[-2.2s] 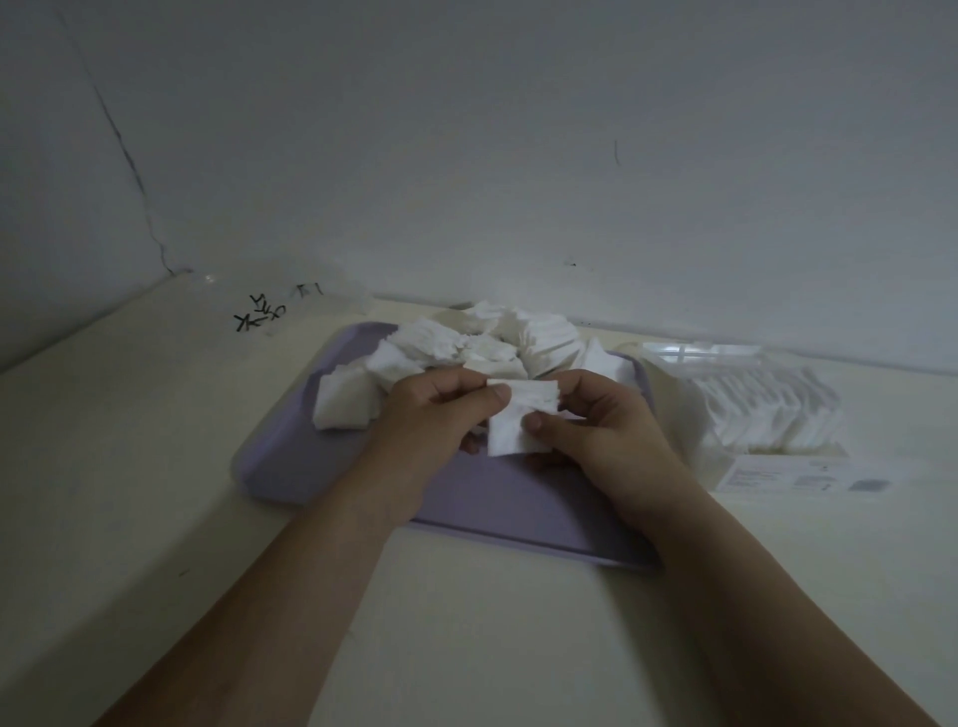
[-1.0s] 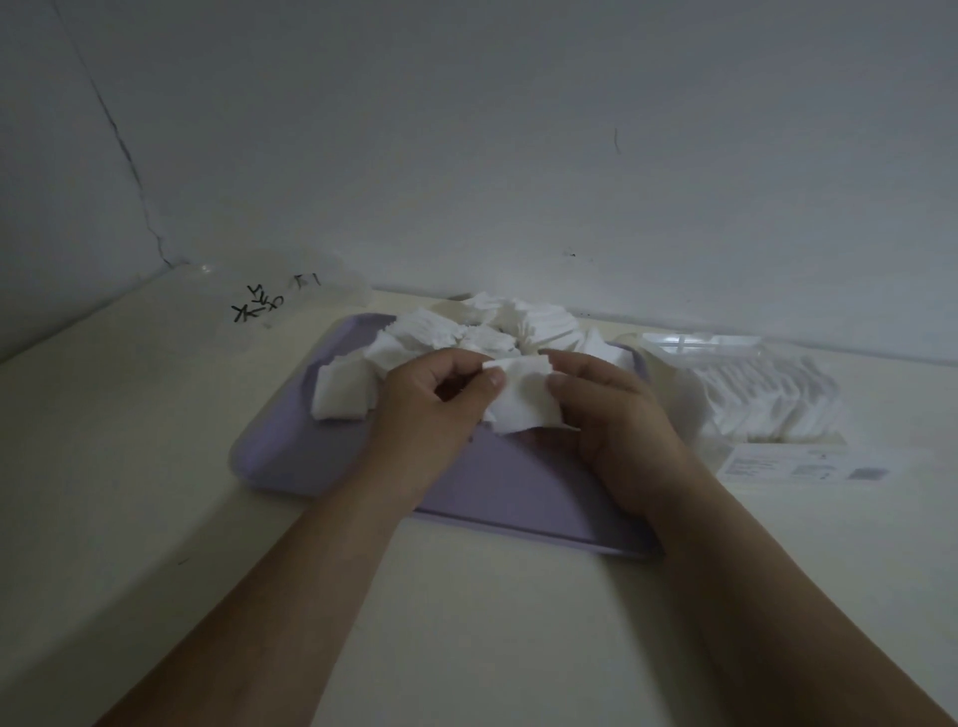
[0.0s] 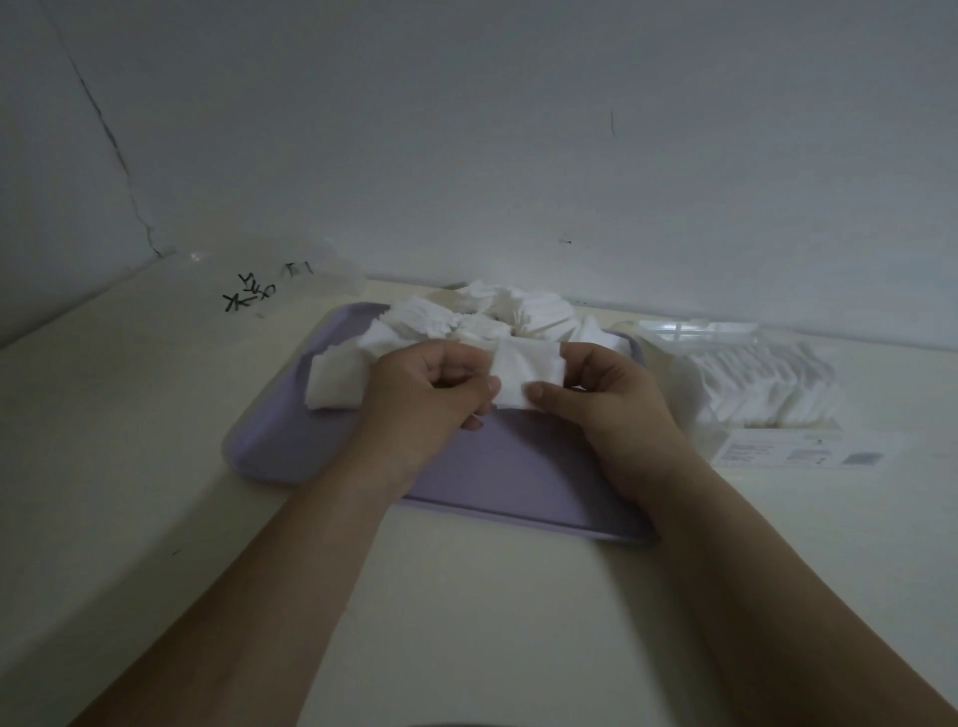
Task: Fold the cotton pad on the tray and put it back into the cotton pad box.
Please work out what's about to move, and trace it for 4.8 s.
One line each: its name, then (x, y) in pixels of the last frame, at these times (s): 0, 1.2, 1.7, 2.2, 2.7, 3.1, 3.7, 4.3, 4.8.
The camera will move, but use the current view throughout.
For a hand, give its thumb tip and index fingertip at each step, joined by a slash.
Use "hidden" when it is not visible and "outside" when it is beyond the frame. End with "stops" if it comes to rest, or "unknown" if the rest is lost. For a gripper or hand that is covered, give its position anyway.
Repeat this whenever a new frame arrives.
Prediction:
stack of white cotton pads: (527, 373) (506, 366) (517, 389) (521, 390) (498, 385) (498, 396) (516, 394) (541, 388) (522, 387)
left hand: (491, 384)/(486, 364) (466, 338)/(472, 331) (500, 375)/(501, 367) (512, 393)/(500, 351) (513, 404)/(499, 400) (502, 410)/(502, 405) (436, 388)/(432, 380) (450, 398)/(443, 383) (479, 397)/(487, 368)
right hand: (528, 394)/(536, 365) (533, 388)/(537, 370) (534, 376)/(531, 379) (537, 382)/(534, 364) (526, 368)/(516, 347) (519, 377)/(499, 342) (532, 382)/(520, 360) (553, 388)/(547, 351) (518, 394)/(510, 374)

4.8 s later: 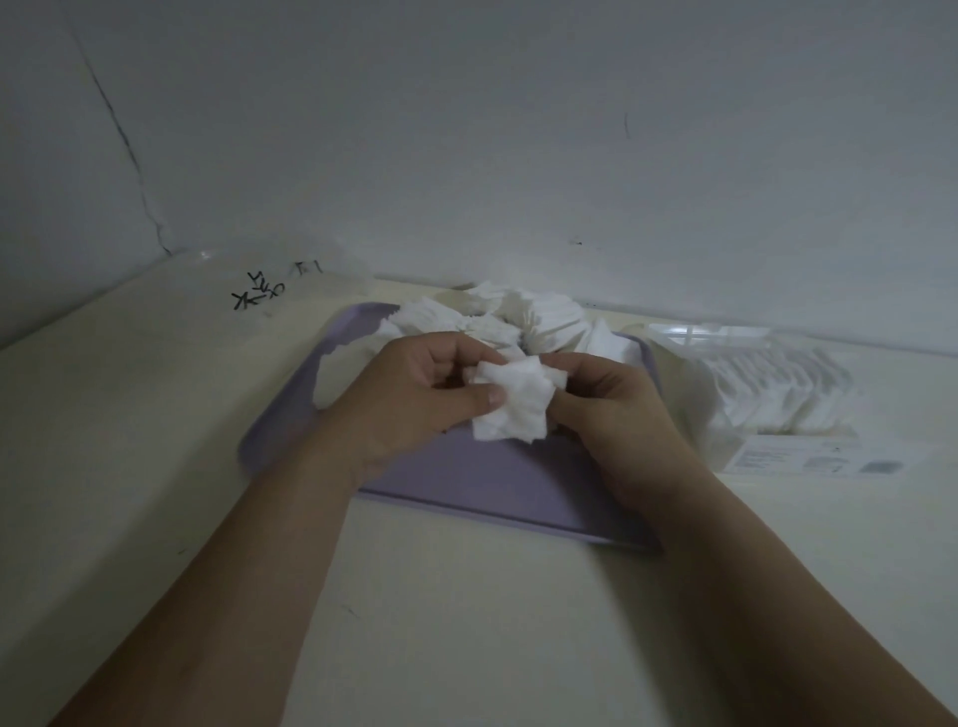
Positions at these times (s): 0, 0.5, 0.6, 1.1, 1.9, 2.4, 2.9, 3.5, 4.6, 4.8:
stack of white cotton pads: (533, 390) (525, 404) (520, 402) (523, 399) (528, 390) (528, 385) (537, 381) (526, 380) (510, 399) (518, 405)
left hand: (489, 399)/(498, 370) (511, 407)/(506, 359) (510, 400)/(499, 357) (498, 389)/(501, 385) (512, 389)/(506, 378) (513, 393)/(496, 361) (508, 394)/(496, 377) (500, 379)/(501, 364) (518, 427)/(519, 384) (519, 414)/(506, 404)
right hand: (529, 396)/(521, 376) (529, 399)/(520, 381) (535, 383)/(518, 378) (545, 382)/(530, 380) (553, 367)/(543, 349) (553, 369)/(540, 362) (574, 361)/(559, 360) (548, 367)/(542, 358) (516, 385)/(531, 324) (534, 367)/(528, 333)

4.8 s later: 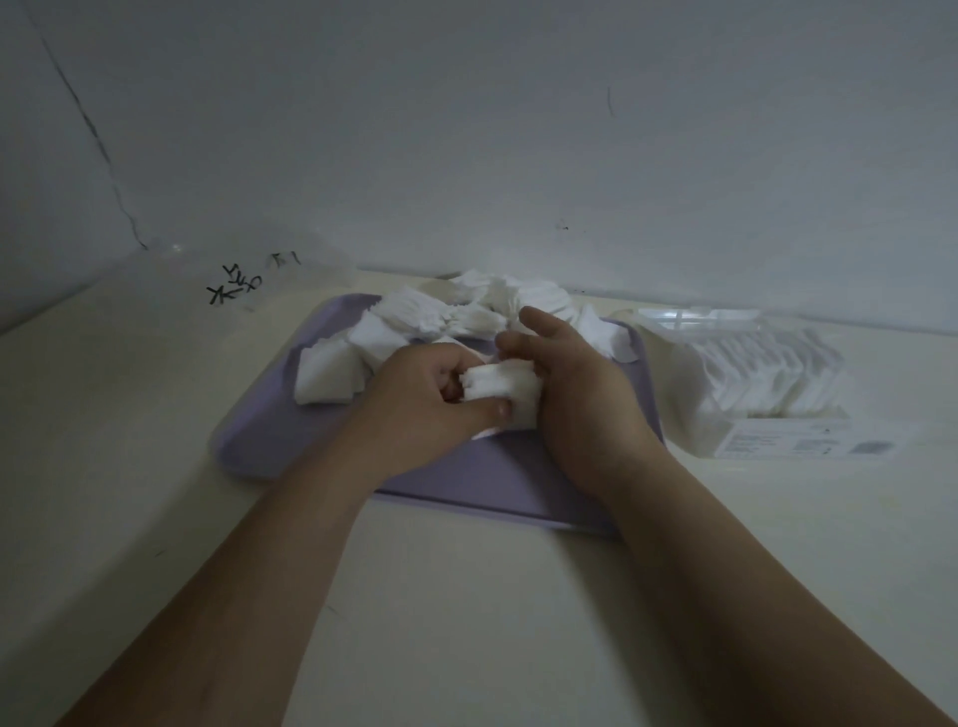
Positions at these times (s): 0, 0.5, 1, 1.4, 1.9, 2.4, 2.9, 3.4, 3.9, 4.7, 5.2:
stack of white cotton pads: (503, 394) (498, 392) (493, 388) (544, 366) (543, 364) (553, 358) (514, 376) (518, 377) (510, 379) (517, 361) (711, 313)
left hand: (504, 404)/(490, 393) (478, 376)/(481, 369) (493, 413)/(497, 402) (449, 347)/(431, 383) (478, 396)/(463, 359) (453, 345)/(448, 315) (487, 396)/(488, 355) (500, 403)/(481, 357) (512, 413)/(518, 373) (531, 395)/(518, 377) (704, 318)/(699, 300)
right hand: (517, 354)/(512, 320) (530, 388)/(509, 335) (520, 402)/(503, 352) (544, 363)/(544, 347) (542, 359)/(545, 345) (553, 355)/(560, 338) (527, 375)/(509, 350) (527, 405)/(515, 355) (518, 348)/(517, 332) (538, 402)/(521, 323) (705, 334)/(676, 319)

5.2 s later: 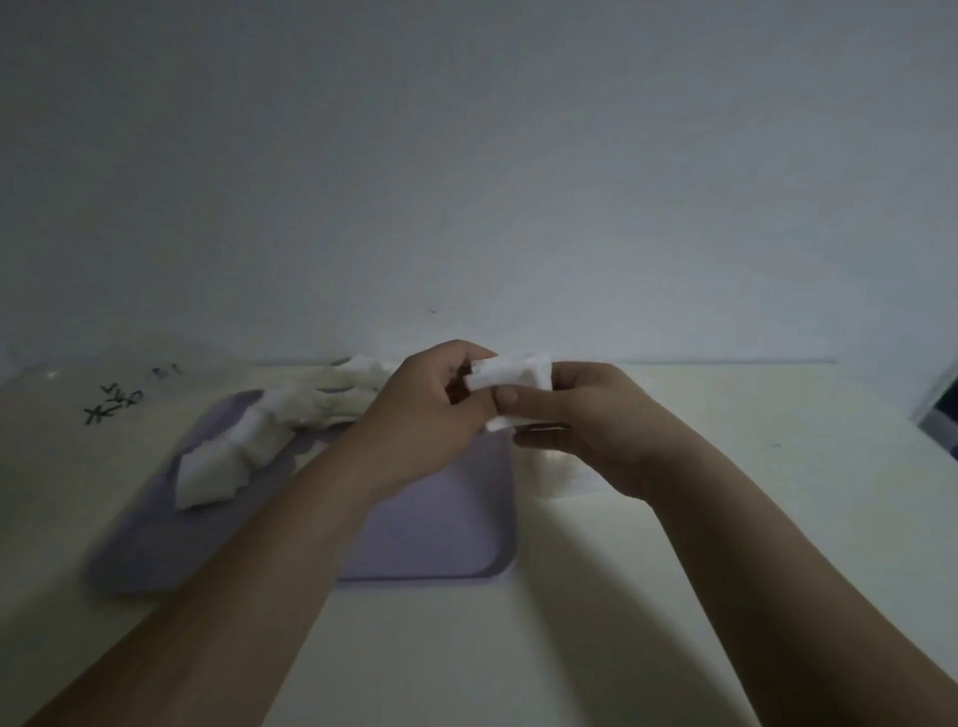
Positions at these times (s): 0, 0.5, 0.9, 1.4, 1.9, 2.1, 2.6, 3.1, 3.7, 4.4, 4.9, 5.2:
stack of white cotton pads: (512, 384) (678, 352) (691, 367) (653, 391) hidden hidden hidden hidden hidden hidden hidden hidden
stack of white cotton pads: (311, 454) (311, 454) (311, 454) (311, 454) (311, 454) (311, 454) (332, 456) (351, 458) (372, 442) (361, 423) (365, 447) (362, 449)
clear cotton pad box: (561, 469) (561, 469) (643, 448) (633, 450) (611, 434) (591, 422) stops
left hand: (508, 389)/(504, 374) (632, 407)/(639, 399) (644, 420)/(658, 410) (619, 433)/(640, 416) (618, 443)/(583, 413) (600, 451)/(579, 404) (395, 439)/(417, 430) (355, 469)/(336, 462) (349, 432)/(349, 410) (303, 411)/(307, 388) (350, 437)/(345, 414) (353, 439)/(344, 413)
right hand: (505, 402)/(490, 391) (661, 360)/(672, 372) (685, 373)/(705, 388) (642, 404)/(662, 413) (656, 396)/(646, 381) (605, 409)/(618, 421) (457, 426)/(443, 394) (386, 446)/(385, 435) (385, 429)/(383, 417) (403, 422)/(397, 419) (387, 428)/(375, 430) (370, 443)/(370, 436)

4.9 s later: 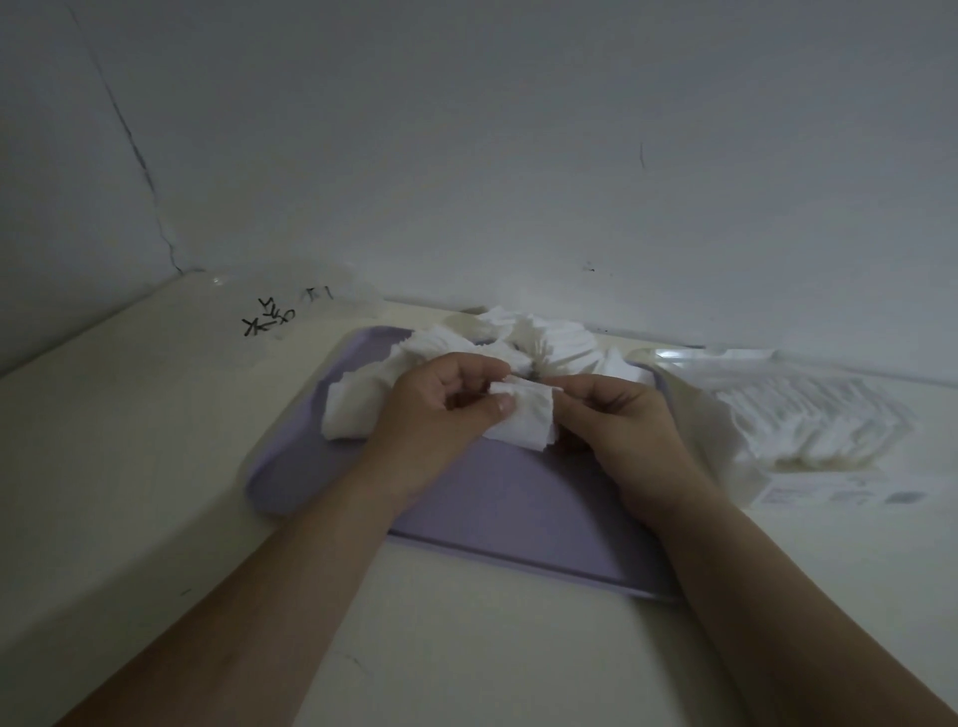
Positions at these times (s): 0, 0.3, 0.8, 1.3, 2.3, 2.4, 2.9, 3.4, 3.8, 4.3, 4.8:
stack of white cotton pads: (522, 414) (521, 415) (519, 407) (520, 412) (555, 401) (554, 402) (525, 403) (524, 422) (528, 418) (532, 417) (522, 410)
left hand: (507, 399)/(506, 373) (509, 402)/(505, 372) (506, 412)/(500, 392) (425, 368)/(434, 351) (478, 441)/(483, 384) (480, 446)/(483, 409) (497, 411)/(502, 393) (502, 436)/(507, 425) (515, 440)/(491, 401) (526, 436)/(516, 436) (508, 425)/(504, 433)
right hand: (549, 397)/(536, 396) (533, 410)/(535, 403) (544, 410)/(529, 387) (540, 409)/(523, 383) (576, 396)/(565, 368) (574, 396)/(564, 369) (540, 401)/(540, 386) (542, 406)/(531, 388) (555, 443)/(527, 393) (527, 449)/(528, 365) (518, 421)/(521, 371)

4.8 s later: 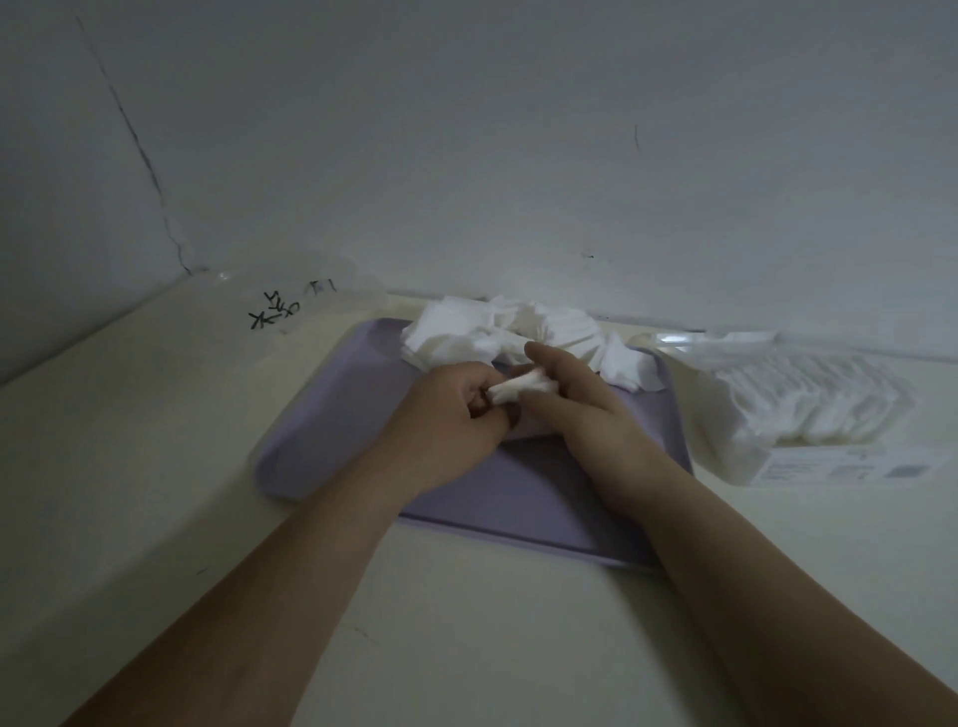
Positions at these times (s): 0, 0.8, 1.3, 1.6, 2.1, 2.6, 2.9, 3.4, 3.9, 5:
stack of white cotton pads: (522, 393) (551, 385) (527, 382) (525, 388) (522, 384) (523, 394) (522, 391) (527, 400) (526, 400) (513, 396)
small bunch of white cotton pads: hidden (481, 433) (502, 412) (512, 421) (508, 436) (527, 494) stops
left hand: (509, 408)/(505, 416) (494, 445)/(486, 411) (498, 409)/(501, 377) (486, 410)/(510, 378) (484, 410)/(495, 374) (498, 394)/(501, 379) (498, 394)/(495, 385) (506, 395)/(503, 391) (495, 377)/(493, 381) (488, 380)/(491, 367)
right hand: (518, 403)/(521, 355) (566, 394)/(566, 356) (540, 397)/(537, 369) (546, 395)/(539, 367) (546, 391)/(544, 367) (540, 394)/(537, 369) (552, 411)/(537, 360) (516, 410)/(513, 369) (517, 407)/(509, 384) (534, 407)/(523, 373)

